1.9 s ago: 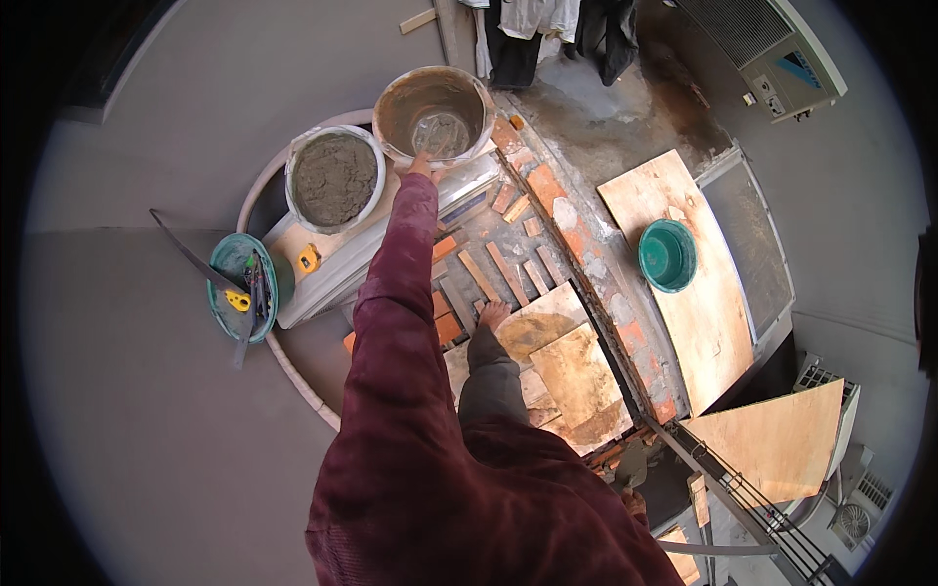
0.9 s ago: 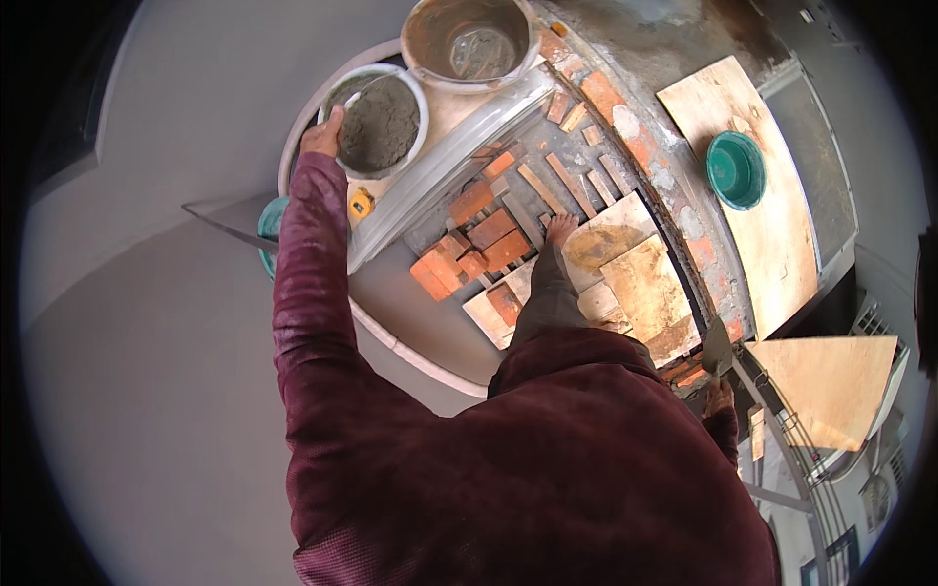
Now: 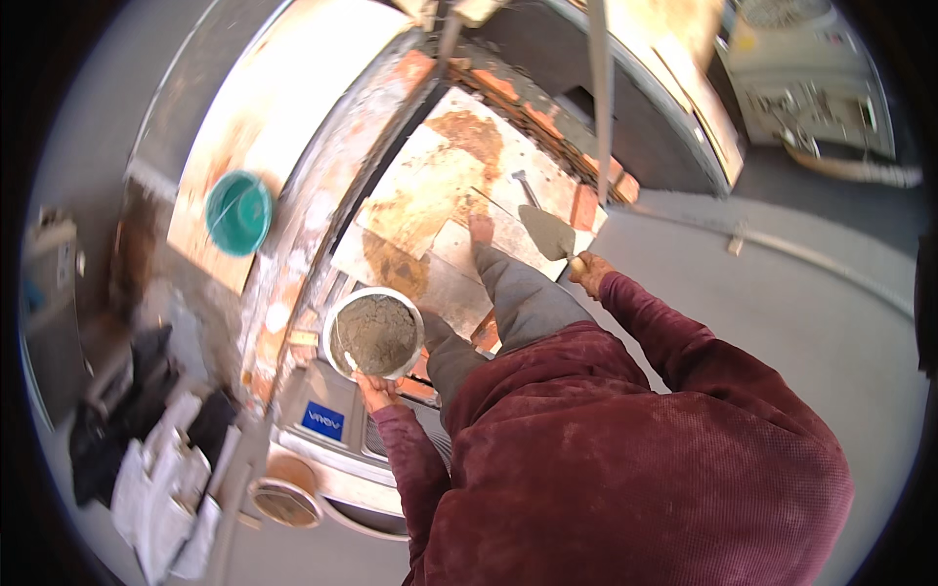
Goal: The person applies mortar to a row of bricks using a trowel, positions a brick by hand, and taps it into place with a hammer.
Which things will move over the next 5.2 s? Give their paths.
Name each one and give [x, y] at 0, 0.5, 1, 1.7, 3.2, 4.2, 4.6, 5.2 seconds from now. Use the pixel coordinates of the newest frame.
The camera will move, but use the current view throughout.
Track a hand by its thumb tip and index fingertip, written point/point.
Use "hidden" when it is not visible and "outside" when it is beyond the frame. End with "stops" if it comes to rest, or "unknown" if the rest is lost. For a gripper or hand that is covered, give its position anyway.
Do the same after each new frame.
white bucket of mortar: [374, 335] [451, 187] [489, 173] stops
trowel with wooden handle: [550, 236] [578, 278] [527, 200] [492, 191] [486, 175] [500, 191] [483, 197] [535, 227]
left hand: [348, 375]/[371, 389] [435, 180]/[440, 201] [477, 164]/[477, 178] [430, 323]/[429, 322] [463, 339]/[459, 333] [457, 316]/[450, 306] [444, 316]/[440, 303] [427, 305]/[426, 293]
right hand: [569, 278]/[574, 265] [579, 315]/[583, 314] [533, 234]/[538, 227] [499, 195]/[490, 204] [496, 195]/[499, 198] [517, 212]/[517, 206] [489, 220]/[488, 211] [545, 266]/[544, 255]

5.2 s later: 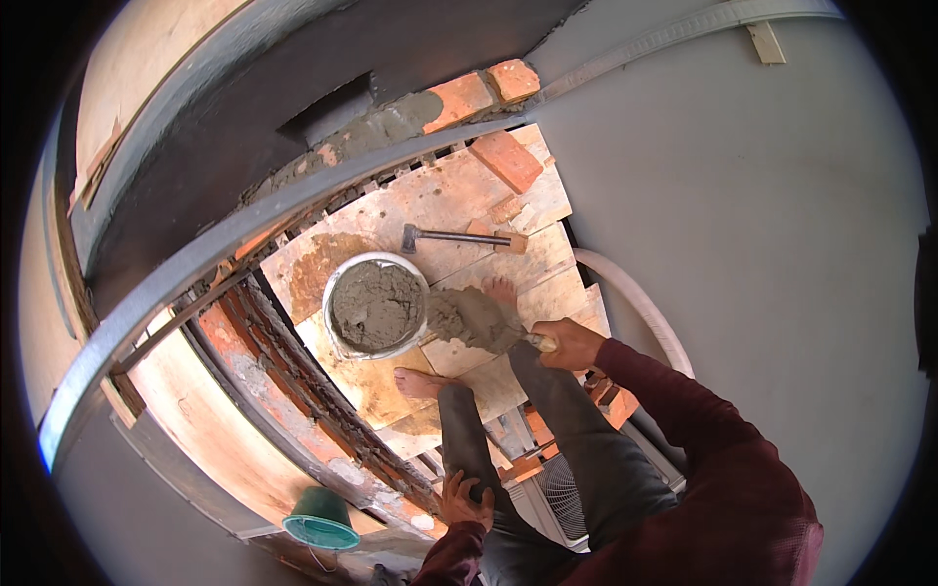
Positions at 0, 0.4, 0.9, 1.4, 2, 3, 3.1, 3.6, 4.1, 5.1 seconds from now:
trowel with wooden handle: [484, 322] [551, 106] [521, 91] [528, 83] [524, 90] [541, 74] [546, 70] [544, 56] [547, 49] [536, 56]
left hand: [490, 494]/[478, 483] [487, 492]/[473, 482] [420, 479]/[404, 473] [336, 408]/[317, 404] [316, 373]/[303, 369] [344, 377]/[344, 382] [346, 379]/[346, 385] [346, 378]/[347, 382] [340, 382]/[343, 387] [309, 366]/[315, 364]
right hand: [543, 357]/[529, 336] [573, 144]/[565, 148] [538, 105]/[531, 111] [523, 97]/[518, 103] [521, 103]/[515, 108] [544, 58]/[536, 44] [543, 47]/[537, 36] [535, 37]/[529, 28] [536, 33]/[530, 23] [537, 33]/[538, 31]

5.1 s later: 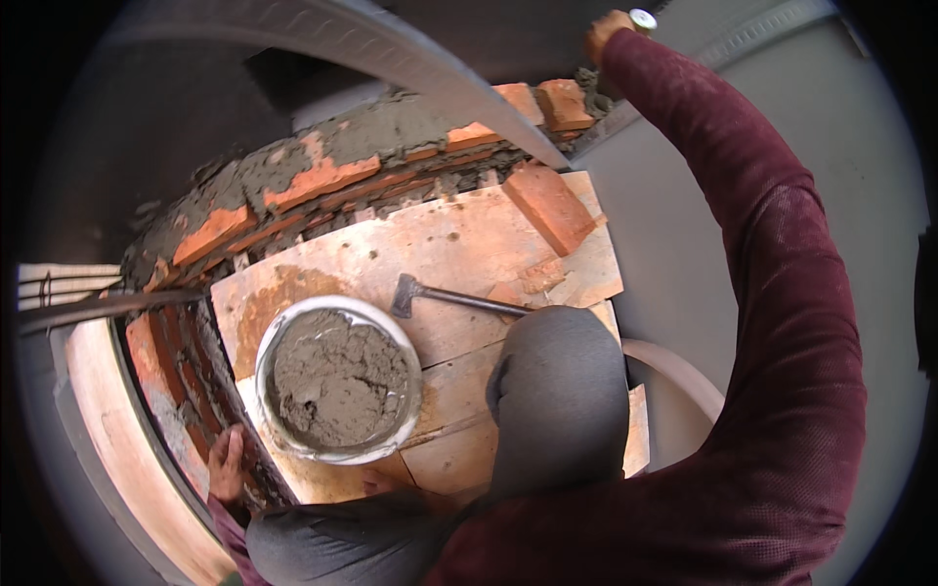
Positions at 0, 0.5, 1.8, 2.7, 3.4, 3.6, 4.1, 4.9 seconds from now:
white bucket of mortar: [339, 379] [341, 373] [354, 366] [343, 377] stops
trowel with wooden handle: [610, 82] hidden [387, 343] [507, 300] [607, 95] [595, 114] [558, 124] [566, 117]
left hand: [235, 432]/[248, 431] [275, 400]/[286, 394] [286, 391]/[292, 362] [254, 414]/[271, 403] [233, 431]/[238, 402] [242, 423]/[248, 399] [240, 417]/[254, 395] [247, 415]/[267, 394]

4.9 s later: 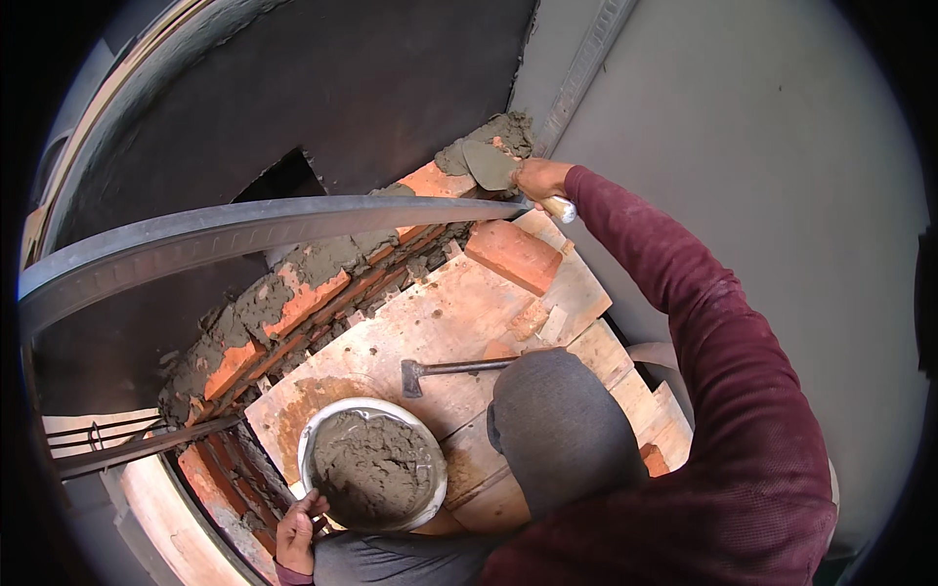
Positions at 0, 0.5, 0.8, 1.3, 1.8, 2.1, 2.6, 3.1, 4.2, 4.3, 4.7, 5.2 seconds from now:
white bucket of mortar: [372, 464] [372, 464] [372, 464] [372, 464] [372, 464] [372, 464] [381, 454] [381, 458] [389, 450] [384, 451] [375, 464] [375, 464]
trowel with wooden handle: [494, 167] [494, 166] [508, 179] [529, 179] [521, 160] [558, 199] [342, 428] [395, 482] [436, 443] [460, 420] [553, 181] [451, 146]
left hand: [301, 510]/[316, 491] [296, 517]/[314, 500] [296, 515]/[315, 498] [291, 517]/[310, 502] [276, 512]/[282, 496] [312, 503]/[320, 518] [318, 479]/[335, 479] [325, 486]/[333, 466] [326, 499]/[324, 462] [318, 502]/[320, 473] [283, 499]/[298, 477] [266, 562]/[269, 534]
right hand: [516, 173]/[524, 187] [526, 177]/[519, 198] [531, 164]/[515, 176] [548, 195]/[528, 198] [544, 165]/[533, 184] [614, 223]/[624, 226] [405, 408]/[397, 395] [466, 494]/[465, 470] [515, 420]/[487, 417] [546, 395]/[512, 394] [647, 203]/[630, 194] [519, 162]/[520, 151]

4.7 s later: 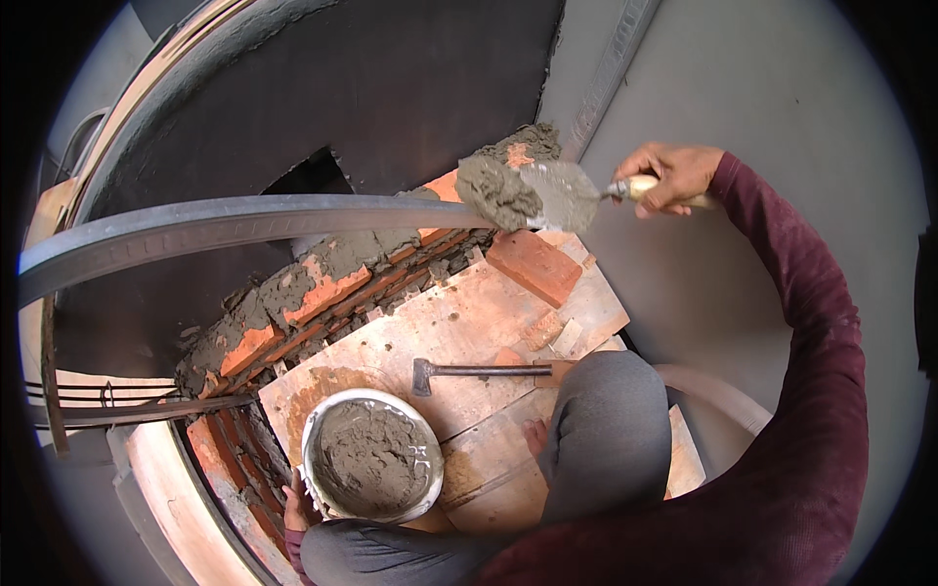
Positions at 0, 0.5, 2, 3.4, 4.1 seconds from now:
trowel with wooden handle: [554, 195] [461, 158] [427, 168] [483, 172] [472, 138]
left hand: [280, 485]/[298, 467] [252, 539]/[260, 515] [297, 520]/[301, 503] [304, 536]/[312, 510] [303, 543]/[308, 512]
right hand: [647, 219]/[631, 209] [526, 176]/[527, 165] [475, 170]/[478, 168] [508, 163]/[512, 187] [498, 126]/[500, 124]

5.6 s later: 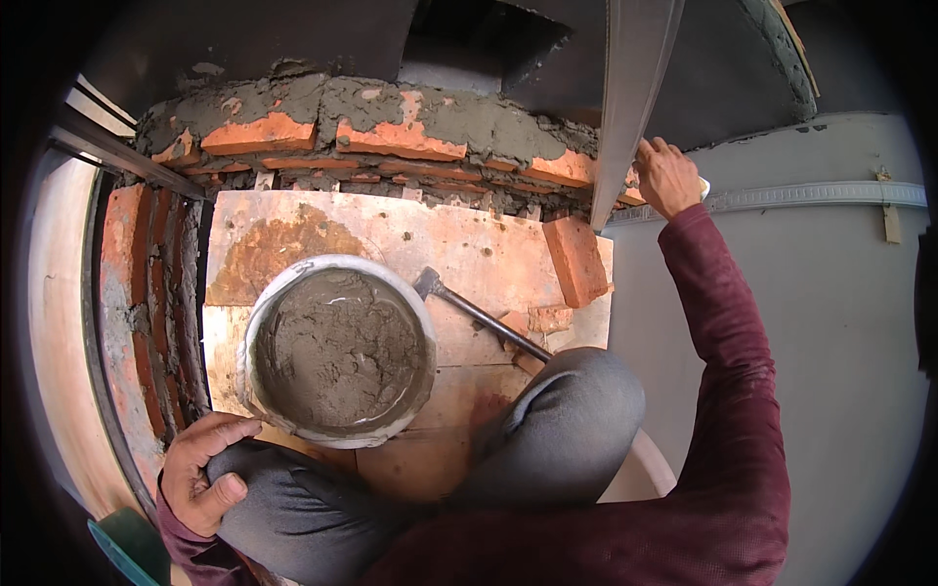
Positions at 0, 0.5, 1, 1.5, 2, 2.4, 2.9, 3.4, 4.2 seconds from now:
trowel with wooden handle: [701, 188] [565, 116] [668, 173] [680, 170] [652, 183] [643, 187] [635, 193] [631, 181] [632, 287]
left hand: [247, 491]/[250, 428] [254, 494]/[256, 430] [247, 470]/[260, 416] [241, 466]/[259, 418] [247, 460]/[263, 418] [258, 462]/[274, 414] [276, 468]/[280, 416] [262, 489]/[268, 431] [225, 335]/[228, 320]
right hand: [639, 162]/[642, 149] [626, 160]/[631, 150] [691, 186]/[696, 191] [695, 183]/[704, 186] [659, 200]/[645, 209] [657, 218]/[648, 228] [648, 225]/[650, 226] [649, 215]/[652, 220] [697, 342]/[695, 319]

